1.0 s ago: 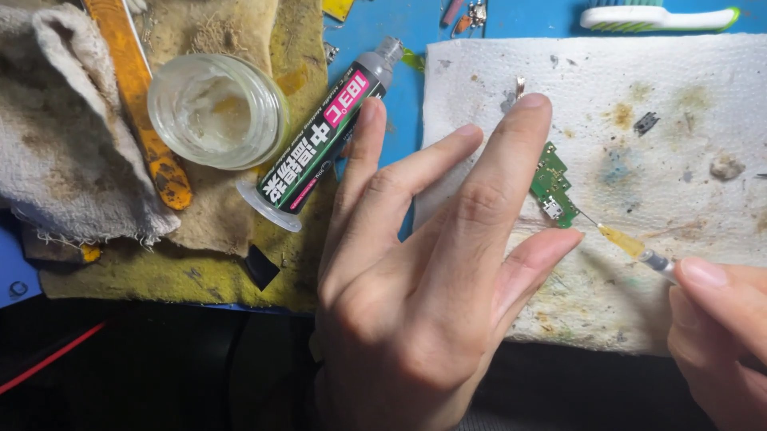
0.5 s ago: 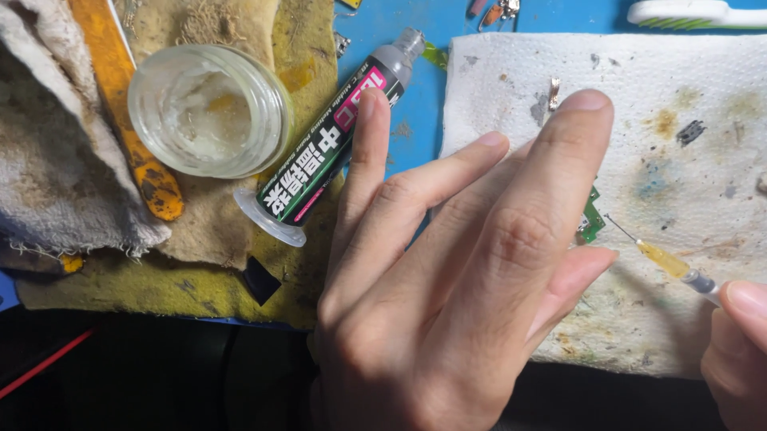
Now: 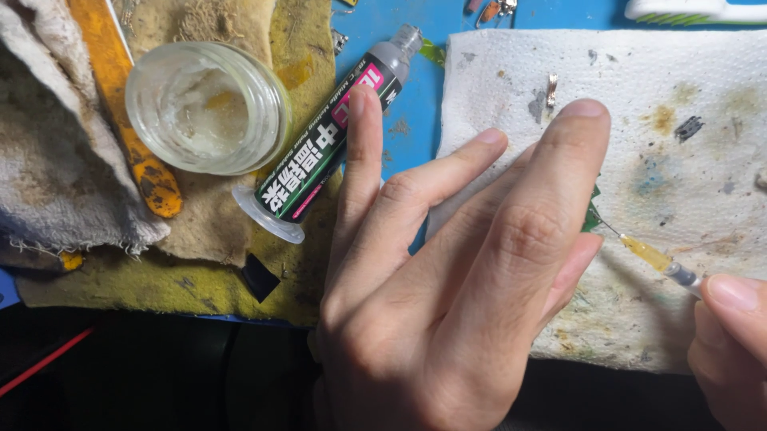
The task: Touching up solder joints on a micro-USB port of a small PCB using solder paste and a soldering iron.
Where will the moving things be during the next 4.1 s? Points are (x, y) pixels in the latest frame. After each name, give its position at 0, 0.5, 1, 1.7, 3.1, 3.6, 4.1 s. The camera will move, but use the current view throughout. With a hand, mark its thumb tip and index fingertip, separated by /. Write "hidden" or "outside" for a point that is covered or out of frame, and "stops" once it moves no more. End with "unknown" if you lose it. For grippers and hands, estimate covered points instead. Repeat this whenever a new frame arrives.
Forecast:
small syringe with yellow needle hub: (688, 269) (677, 261) (678, 255) hidden hidden hidden hidden

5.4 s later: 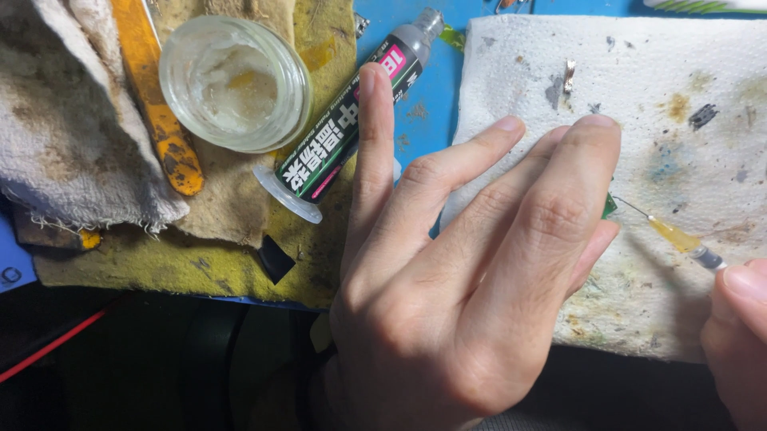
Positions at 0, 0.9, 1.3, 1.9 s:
right hand: (714, 264)/outside (715, 262)/(750, 315) (707, 262)/outside (704, 264)/outside

